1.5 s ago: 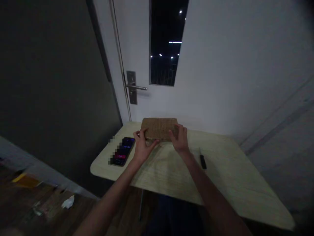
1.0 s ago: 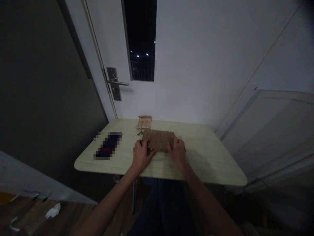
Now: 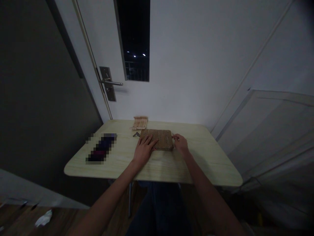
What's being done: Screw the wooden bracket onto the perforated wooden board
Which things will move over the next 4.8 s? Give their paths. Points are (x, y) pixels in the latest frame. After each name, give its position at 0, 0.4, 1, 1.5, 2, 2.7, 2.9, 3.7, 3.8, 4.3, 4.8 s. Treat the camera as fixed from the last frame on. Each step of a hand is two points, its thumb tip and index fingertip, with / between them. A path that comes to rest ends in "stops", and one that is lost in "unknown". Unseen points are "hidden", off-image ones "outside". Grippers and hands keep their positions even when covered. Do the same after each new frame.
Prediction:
curved wooden bracket: (146, 123) (146, 123) (146, 123) (146, 123) (146, 122) (149, 122) (153, 123) (163, 132) stops
left hand: (155, 149)/(158, 140) (152, 149)/(154, 141) (141, 130)/(144, 125) (142, 130)/(144, 128) (142, 129)/(145, 128) (145, 127)/(148, 124) (148, 126)/(149, 123) (158, 143)/(163, 140) (158, 142)/(162, 140) (150, 138)/(149, 136) (137, 136)/(142, 133)
right hand: (176, 137)/(172, 137) (164, 133)/(168, 130) (161, 131)/(164, 132) (161, 131)/(164, 133) (161, 131)/(164, 132) (161, 131)/(164, 133) (161, 131)/(164, 133) (160, 131)/(161, 129) (160, 132)/(161, 130) (159, 135)/(160, 133) (162, 134)/(162, 133)

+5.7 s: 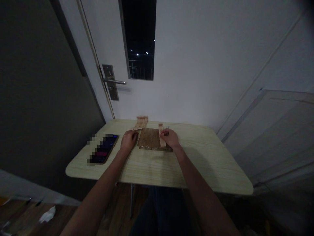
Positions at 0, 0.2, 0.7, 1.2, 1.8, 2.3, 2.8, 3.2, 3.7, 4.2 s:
curved wooden bracket: (161, 135) (160, 135) (168, 136) (166, 137) stops
black-handled screwdriver: (166, 133) (165, 133) hidden hidden (176, 126) (176, 129) (177, 129) (171, 129) stops
left hand: (135, 136)/(138, 135) (143, 135)/(147, 132) (155, 140)/(156, 134) (159, 137)/(160, 132) (165, 139)/(164, 131) (165, 138)/(165, 132) (169, 147)/(169, 136) (169, 148)/(169, 138) (168, 148)/(166, 141) (168, 150)/(166, 142)
right hand: (161, 136)/(161, 134) (159, 135)/(160, 135) (167, 137)/(167, 136) (176, 128)/(173, 131) (172, 124)/(172, 126) (172, 126)/(170, 125) (173, 126)/(172, 124) (167, 128)/(166, 125) (168, 128)/(168, 128) (168, 129)/(167, 129)

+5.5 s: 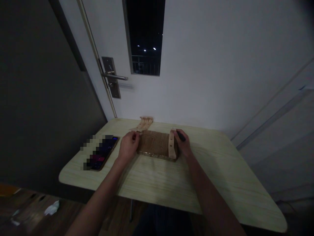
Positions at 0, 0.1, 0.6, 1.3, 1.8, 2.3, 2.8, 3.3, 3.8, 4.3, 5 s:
black-handled screwdriver: (181, 136) (180, 136) (181, 137) (186, 135) (186, 134) (180, 135) (179, 135) (181, 134) (190, 132) (192, 126) (181, 128)
left hand: (142, 135)/(143, 137) (133, 139)/(133, 139) (127, 141)/(127, 143) (172, 134)/(174, 132) (170, 135)/(173, 136) (169, 136)/(171, 135) (169, 135)/(171, 136) (170, 136)/(173, 136) (171, 138)/(174, 138) (172, 138)/(174, 136) (172, 137)/(174, 135)
right hand: (174, 133)/(174, 132) (175, 133)/(173, 132) (176, 133)/(175, 133) (182, 130)/(182, 130) (181, 129)/(182, 129) (173, 133)/(176, 134) (172, 133)/(175, 133) (175, 132)/(179, 130) (184, 127)/(185, 128) (187, 126)/(182, 130) (177, 131)/(174, 132)

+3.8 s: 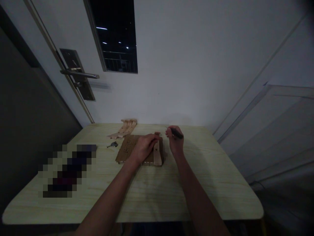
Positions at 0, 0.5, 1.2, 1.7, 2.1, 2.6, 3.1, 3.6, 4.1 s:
black-handled screwdriver: (175, 133) (177, 126) (166, 129) (165, 130) (164, 129) (163, 128) (162, 128) stops
left hand: (157, 141)/(160, 141) (157, 142)/(160, 139) (157, 140)/(159, 137) (158, 141)/(159, 138) (157, 140)/(160, 138) (157, 144)/(159, 136) (157, 148)/(159, 138) stops
right hand: (169, 129)/(170, 129) (172, 128)/(167, 132) (161, 134)/(159, 135) (160, 134)/(159, 127) (159, 134)/(169, 119) (161, 134)/(167, 119) (161, 134)/(166, 120) stops

